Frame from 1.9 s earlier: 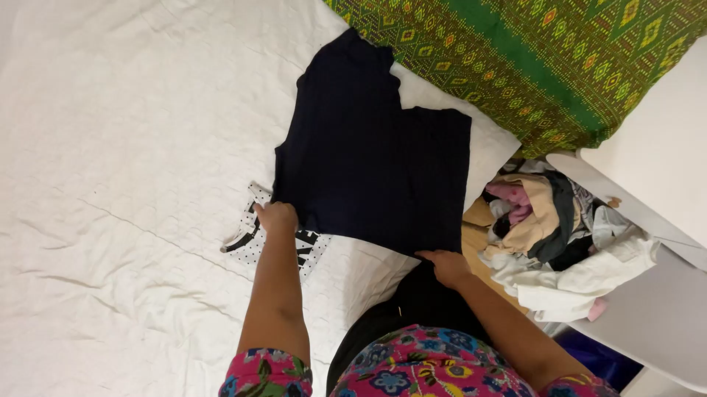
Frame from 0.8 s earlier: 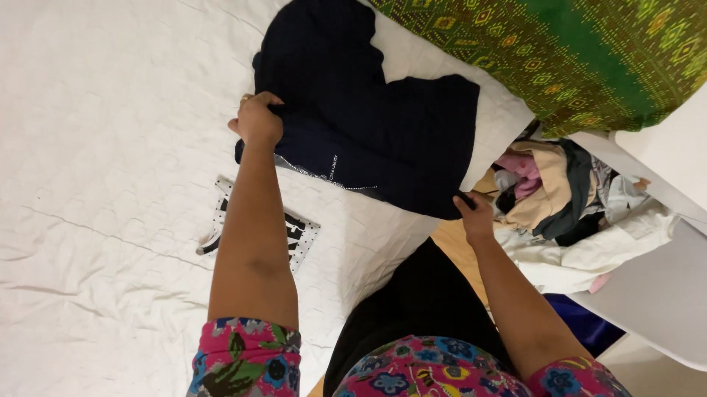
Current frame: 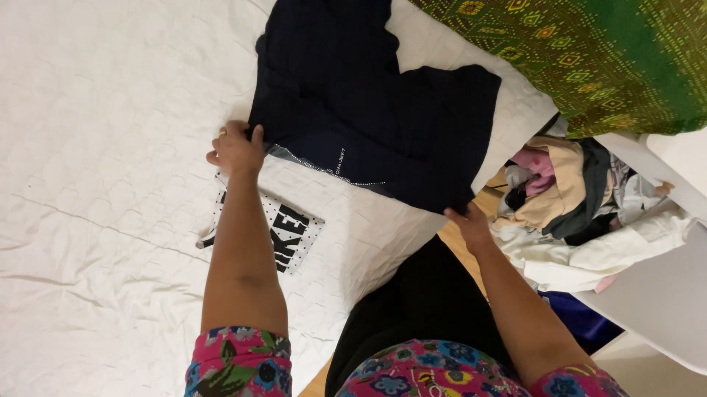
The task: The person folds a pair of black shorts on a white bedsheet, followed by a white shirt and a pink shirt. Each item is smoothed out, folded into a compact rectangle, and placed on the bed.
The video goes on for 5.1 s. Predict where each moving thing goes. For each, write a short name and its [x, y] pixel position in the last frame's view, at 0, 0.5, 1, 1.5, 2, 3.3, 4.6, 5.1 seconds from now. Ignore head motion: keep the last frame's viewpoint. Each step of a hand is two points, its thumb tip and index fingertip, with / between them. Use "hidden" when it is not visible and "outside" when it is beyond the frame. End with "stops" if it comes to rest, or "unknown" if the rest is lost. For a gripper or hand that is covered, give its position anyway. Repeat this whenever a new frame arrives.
navy T-shirt with rhinestone print: [365, 112] [367, 116] [365, 112] [359, 123] [350, 128] [337, 135] [352, 141] [356, 172]
left hand: [259, 131]/[245, 127] [267, 155]/[254, 140] [243, 144]/[236, 135] [239, 167]/[233, 156] [366, 190]/[340, 161] [453, 95]/[456, 93] [283, 22]/[285, 28] [262, 136]/[269, 134]
right hand: [453, 208]/[456, 199] [453, 215]/[456, 202] [477, 206]/[480, 209] [468, 216]/[479, 213] [387, 237]/[388, 206] [501, 125]/[515, 125] [439, 112]/[449, 100] [465, 191]/[464, 184]

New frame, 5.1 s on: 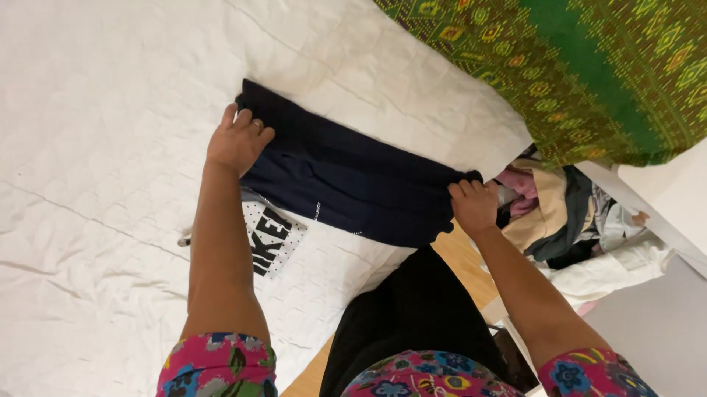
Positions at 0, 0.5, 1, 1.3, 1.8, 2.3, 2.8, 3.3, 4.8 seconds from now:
navy T-shirt with rhinestone print: [348, 176] [346, 162] [349, 153] [351, 159] [344, 169] [352, 175] [366, 133] [357, 120] [370, 110]
left hand: [256, 139]/[263, 137] [254, 148]/[262, 128] [291, 147]/[300, 143] [300, 162]/[310, 156] [280, 105]/[285, 103] [252, 116]/[240, 113] [231, 24]/[224, 26] [344, 112]/[323, 83] [434, 220]/[448, 190]
right hand: [454, 197]/[453, 189] [455, 204]/[453, 193] [455, 202]/[455, 192] [464, 184]/[470, 166] [462, 182]/[472, 174] [485, 177]/[491, 173] [512, 144]/[520, 140] [368, 166]/[374, 130] [463, 201]/[467, 170]

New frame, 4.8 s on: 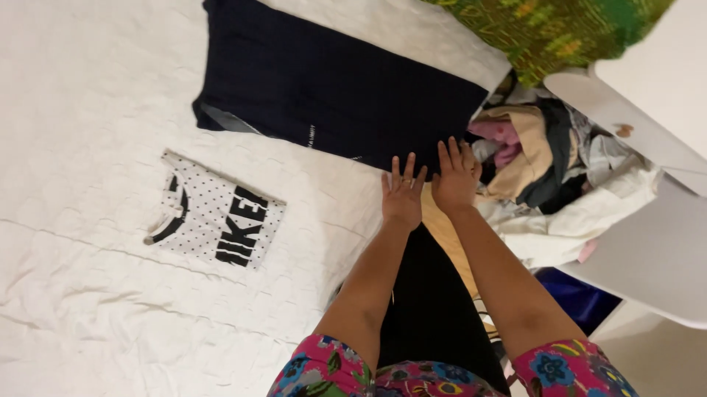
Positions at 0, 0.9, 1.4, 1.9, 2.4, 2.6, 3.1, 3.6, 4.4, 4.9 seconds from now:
navy T-shirt with rhinestone print: [337, 86] [326, 118] [349, 102] [351, 113] [350, 109] [349, 105] [327, 96] [325, 105] [321, 97] [312, 84]
left hand: [411, 196]/[423, 164] [442, 180]/[449, 154] [445, 171]/[452, 145] [451, 199]/[453, 184] [451, 194]/[449, 175] [454, 195]/[454, 171] [383, 169]/[377, 157] [392, 165]/[391, 132] [355, 158]/[342, 148] [400, 158]/[394, 142]
right hand: [437, 175]/[439, 143] [466, 111]/[475, 95] [483, 88]/[491, 72] [497, 90]/[497, 85] [502, 99]/[495, 77] [512, 102]/[497, 98] [426, 71]/[420, 70] [427, 86]/[418, 77] [419, 76]/[416, 51] [431, 71]/[433, 47]

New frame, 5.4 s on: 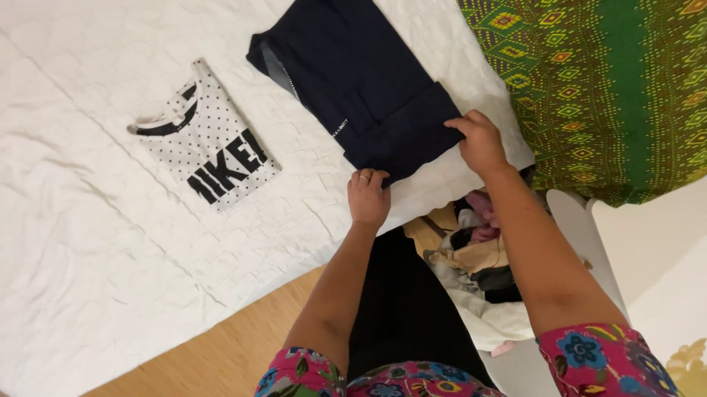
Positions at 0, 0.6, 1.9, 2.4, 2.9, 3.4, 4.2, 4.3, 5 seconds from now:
navy T-shirt with rhinestone print: [353, 83] [371, 102] [358, 87] [358, 83] [348, 79] [316, 102] [373, 155] [368, 154] [305, 171]
left hand: [386, 188]/[387, 175] [366, 179]/[365, 173] [321, 116]/[309, 108] [374, 126]/[351, 96] [377, 105]/[347, 85] [324, 105]/[325, 96] [302, 135]/[332, 102] [287, 143]/[324, 104] [231, 182]/[267, 131]
right hand: [467, 140]/[446, 124] [464, 143]/[458, 132] [398, 50]/[397, 33] [370, 95]/[370, 61] [389, 64]/[407, 37] [335, 138]/[323, 91] [390, 201]/[417, 169] [398, 198]/[399, 184] [361, 187]/[341, 173]

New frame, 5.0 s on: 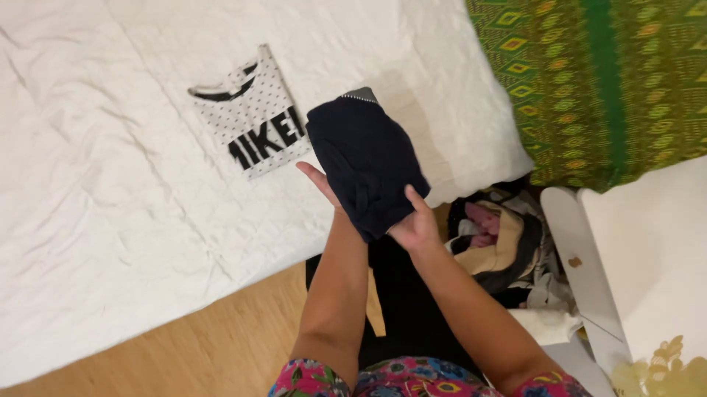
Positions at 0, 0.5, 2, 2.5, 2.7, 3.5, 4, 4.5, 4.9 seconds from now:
navy T-shirt with rhinestone print: [365, 163] [358, 177] [297, 136] [304, 123] [303, 127] [296, 110] [296, 110] [309, 96] [314, 98]
left hand: [298, 164]/[338, 123] [305, 152]/[320, 160] [286, 97]/[276, 84] [287, 106]/[275, 72] [282, 106]/[273, 82] [335, 118]/[336, 84] [334, 109]/[322, 62] [328, 49]/[324, 31] [322, 52]/[308, 33]
right hand: [415, 185]/[393, 171] [392, 183]/[393, 157] [314, 162]/[327, 151] [324, 168]/[352, 150] [317, 173]/[349, 149] [302, 178]/[322, 140] [295, 182]/[318, 137] [355, 125]/[361, 118] [355, 135]/[362, 130]

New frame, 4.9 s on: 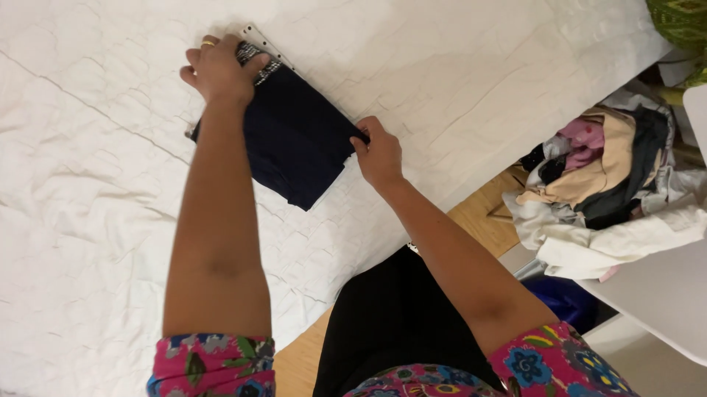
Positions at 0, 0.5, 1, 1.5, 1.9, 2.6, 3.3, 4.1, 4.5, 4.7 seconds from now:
plain white shirt: [619, 245] [619, 245] [619, 245] [619, 245] [619, 245] [619, 245] [619, 245] [619, 245] [627, 240] [661, 236]
left hand: [269, 63]/[245, 49] [339, 162]/[319, 135] [417, 253]/[411, 224] [524, 344]/[529, 308] [568, 365]/[588, 331] [564, 350]/[591, 318] [643, 312]/[671, 282] [643, 242]/[656, 220] [636, 248]/[651, 225] [635, 255]/[656, 236]
right hand: [355, 139]/[361, 128] [351, 202]/[340, 169] [428, 281]/[429, 243] [530, 355]/[566, 326] [562, 371]/[615, 352] [548, 367]/[607, 354] [627, 314]/[683, 300] [623, 232]/[653, 218] [619, 234]/[628, 232] [635, 248]/[645, 249]

